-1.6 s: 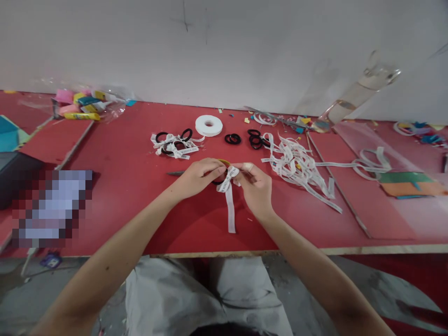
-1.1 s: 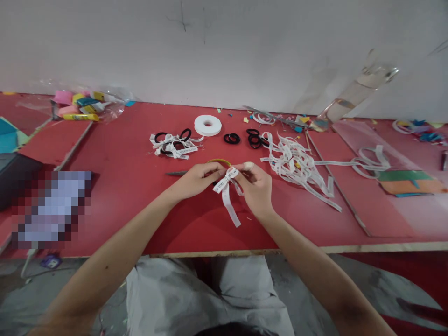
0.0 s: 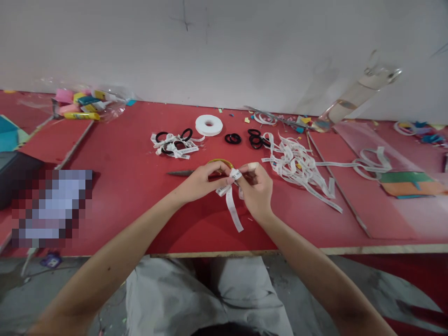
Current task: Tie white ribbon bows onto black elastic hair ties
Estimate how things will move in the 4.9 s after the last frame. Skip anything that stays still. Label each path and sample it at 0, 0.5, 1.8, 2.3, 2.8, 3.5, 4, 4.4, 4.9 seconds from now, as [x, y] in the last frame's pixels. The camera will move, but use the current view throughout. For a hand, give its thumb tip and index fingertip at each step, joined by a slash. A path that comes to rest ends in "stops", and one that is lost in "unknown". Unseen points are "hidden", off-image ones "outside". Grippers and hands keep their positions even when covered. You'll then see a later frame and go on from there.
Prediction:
white ribbon bow on black hair tie: [233, 178] [234, 176] [228, 172] stops
left hand: [235, 180]/[231, 178] [236, 179]/[231, 176] [225, 163]/[224, 171] [229, 166]/[227, 171] [229, 168]/[226, 173] [229, 168]/[224, 172] [228, 169]/[225, 173] [228, 168]/[224, 172] [225, 166]/[227, 170]
right hand: [233, 171]/[239, 174] [237, 171]/[231, 168] [232, 174]/[236, 175] [232, 175]/[234, 174] [235, 176]/[236, 182] [231, 179]/[229, 183] [226, 177]/[226, 182] [228, 175]/[229, 181] [224, 179]/[229, 179]

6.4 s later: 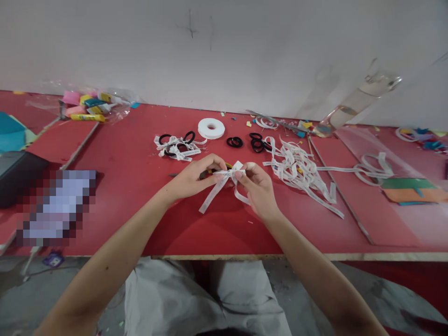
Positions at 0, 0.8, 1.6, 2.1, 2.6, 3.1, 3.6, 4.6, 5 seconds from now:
left hand: [223, 175]/[225, 171] [229, 186]/[231, 187] [231, 179]/[222, 177] [225, 175]/[221, 174] [230, 174]/[225, 173] [227, 175]/[218, 175] [226, 182]/[223, 184] [230, 183]/[230, 182] [231, 185]/[228, 186]
right hand: [237, 172]/[241, 174] [237, 169]/[240, 161] [234, 174]/[237, 177] [230, 176]/[233, 177] [232, 173]/[234, 176] [234, 173]/[236, 177] [232, 171]/[232, 172] stops

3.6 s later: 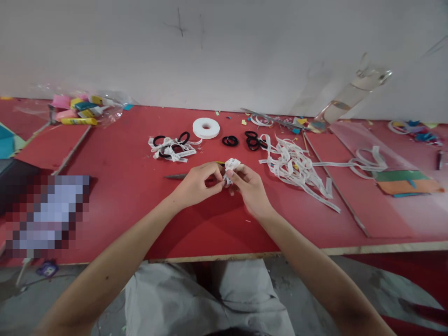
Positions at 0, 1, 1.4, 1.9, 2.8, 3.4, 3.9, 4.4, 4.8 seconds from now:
white ribbon bow on black hair tie: [230, 170] [232, 169] [232, 170] [224, 177] [225, 179] [226, 179] [224, 177] [217, 176] [217, 175]
left hand: [222, 182]/[219, 184] [226, 183]/[226, 182] [227, 184]/[224, 186] [219, 173]/[222, 168] [220, 173]/[220, 174] [216, 173]/[222, 170] [218, 170]/[223, 171] [221, 166]/[216, 168] [219, 164]/[217, 167]
right hand: [227, 171]/[227, 172] [231, 168]/[231, 173] [229, 168]/[229, 172] [220, 178]/[219, 179] [222, 175]/[225, 183] [223, 173]/[224, 181] [222, 174]/[224, 182] [221, 176]/[221, 189] [218, 181]/[219, 182]

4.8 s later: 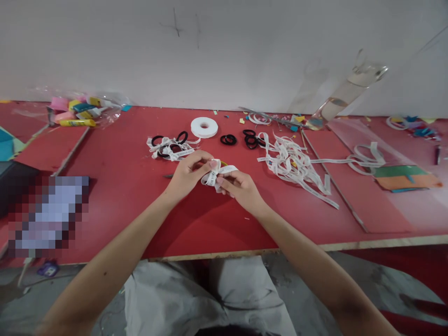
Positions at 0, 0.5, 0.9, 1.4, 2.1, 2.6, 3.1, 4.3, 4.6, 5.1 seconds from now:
white ribbon bow on black hair tie: [215, 174] [220, 179] [220, 180] [219, 179] [232, 166] stops
left hand: [216, 162]/[214, 166] [221, 171]/[221, 172] [219, 169]/[220, 170] [213, 160]/[214, 163] [221, 170]/[219, 165] [219, 173]/[224, 168] [221, 173]/[219, 174] [223, 174]/[221, 174] [220, 173]/[216, 175] [219, 171]/[221, 173]
right hand: [216, 180]/[217, 181] [214, 179]/[218, 185] [213, 181]/[216, 186] [211, 182]/[213, 188] [231, 166]/[228, 170] [230, 166]/[227, 172] [229, 165]/[228, 173] [230, 163]/[230, 176] [229, 162]/[231, 182] [231, 161]/[230, 178]

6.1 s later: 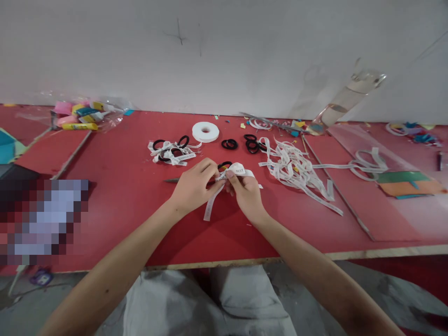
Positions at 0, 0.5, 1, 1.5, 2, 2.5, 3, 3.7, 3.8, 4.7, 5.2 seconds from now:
left hand: [222, 180]/[215, 181] [222, 177]/[220, 177] [225, 176]/[223, 176] [227, 177]/[224, 175] [225, 179]/[227, 176] [227, 182]/[225, 185] [229, 180]/[227, 183] [228, 183]/[228, 186] [227, 181]/[228, 184] [228, 184]/[229, 188] [227, 181]/[229, 183]
right hand: [227, 169]/[228, 189] [230, 167]/[231, 188] [233, 167]/[232, 174] [234, 167]/[231, 165] [238, 165]/[235, 167] [236, 167]/[236, 169] [232, 169]/[235, 168] [234, 168]/[234, 168] [235, 167]/[235, 168] stops

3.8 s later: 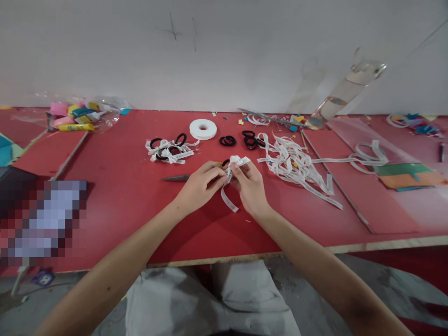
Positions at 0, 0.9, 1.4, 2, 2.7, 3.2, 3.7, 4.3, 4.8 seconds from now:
white ribbon bow on black hair tie: [234, 167] [233, 167] [234, 167] [222, 177] [216, 171] [215, 171] [214, 171] [213, 174] [224, 170]
left hand: [225, 178]/[226, 181] [226, 181]/[227, 185] [225, 178]/[227, 180] [217, 166]/[218, 170] [206, 160]/[208, 167] [206, 157]/[207, 166] [207, 157]/[209, 165] [205, 156]/[207, 164] [218, 165]/[216, 167]
right hand: [233, 164]/[233, 165] [233, 163]/[233, 164] [235, 162]/[234, 164] [221, 171]/[221, 172] [212, 186]/[212, 168] [213, 185]/[206, 178] [211, 185]/[212, 181] [213, 183]/[216, 174] [220, 173]/[228, 164]

